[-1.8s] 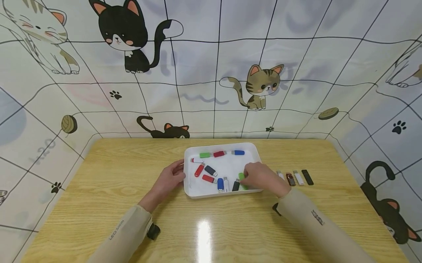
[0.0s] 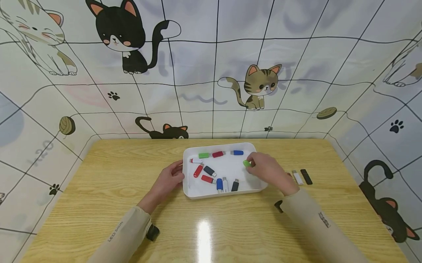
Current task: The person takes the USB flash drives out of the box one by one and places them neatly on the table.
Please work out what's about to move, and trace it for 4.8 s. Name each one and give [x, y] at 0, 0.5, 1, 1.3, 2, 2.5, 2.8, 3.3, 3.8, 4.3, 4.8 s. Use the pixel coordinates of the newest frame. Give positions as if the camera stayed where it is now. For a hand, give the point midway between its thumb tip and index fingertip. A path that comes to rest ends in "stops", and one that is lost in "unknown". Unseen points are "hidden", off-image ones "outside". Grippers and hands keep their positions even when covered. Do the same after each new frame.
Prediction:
green USB flash drive: [247, 164] [263, 160] [284, 161] [296, 162] [313, 170] [314, 175] stops
right hand: [250, 166] [267, 162] [286, 162] [298, 163] [316, 168] [318, 172] [318, 170] [297, 161] [262, 169] [242, 183] [239, 185]

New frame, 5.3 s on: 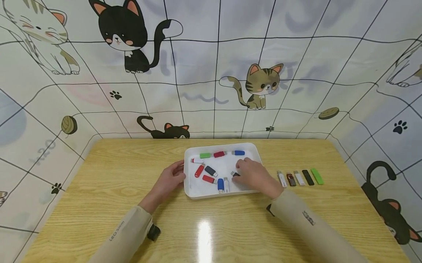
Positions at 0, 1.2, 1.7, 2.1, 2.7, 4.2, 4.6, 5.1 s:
black USB flash drive: [235, 175] [246, 168] [265, 164] [279, 162] [300, 162] [326, 173] stops
right hand: [239, 175] [247, 171] [266, 167] [281, 165] [300, 164] [329, 173] [329, 174] [332, 170]

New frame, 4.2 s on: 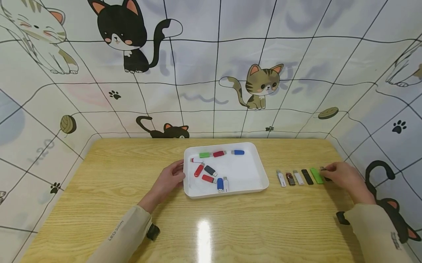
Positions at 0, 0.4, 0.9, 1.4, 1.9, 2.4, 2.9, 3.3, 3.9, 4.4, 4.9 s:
white USB flash drive: [226, 184] [226, 184] [226, 184] [226, 184] [226, 184] [226, 184] [226, 184] [232, 175] [233, 174] [233, 174] [240, 169]
right hand: [328, 173] [328, 174] [331, 170] [304, 161] [264, 169] [236, 178] [229, 184] [235, 177] [236, 176] [237, 176] [243, 171]

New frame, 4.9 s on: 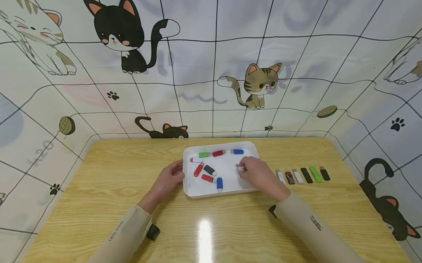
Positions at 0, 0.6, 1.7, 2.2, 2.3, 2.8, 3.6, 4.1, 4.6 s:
white USB flash drive: [239, 168] [261, 168] [286, 187] [287, 197] [287, 198] [287, 200] [287, 203] stops
right hand: [242, 171] [263, 172] [288, 190] [287, 197] [287, 197] [286, 193] [255, 179] [243, 164] [236, 156]

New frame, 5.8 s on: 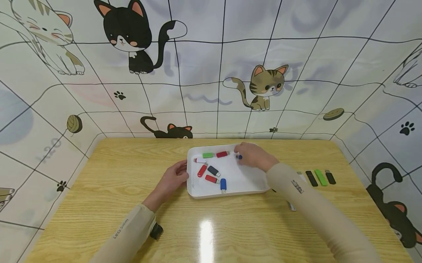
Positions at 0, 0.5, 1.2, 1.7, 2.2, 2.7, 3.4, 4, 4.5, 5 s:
blue USB flash drive: [239, 156] [239, 156] [239, 157] [242, 157] [247, 159] [260, 162] [286, 172] [300, 184] [301, 194] [302, 198]
right hand: [239, 158] [240, 159] [241, 160] [243, 159] [248, 162] [262, 165] [287, 174] [300, 187] [301, 195] [302, 198]

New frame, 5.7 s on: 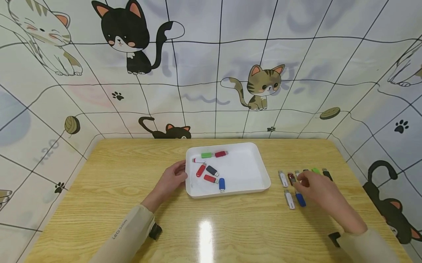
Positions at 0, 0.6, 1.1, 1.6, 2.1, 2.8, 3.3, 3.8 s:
blue USB flash drive: [222, 185] [222, 185] [222, 185] [222, 185] [228, 181] [235, 178] stops
right hand: [299, 184] [272, 170] [246, 175] [229, 185] [231, 182] [235, 177] [237, 180] [238, 181]

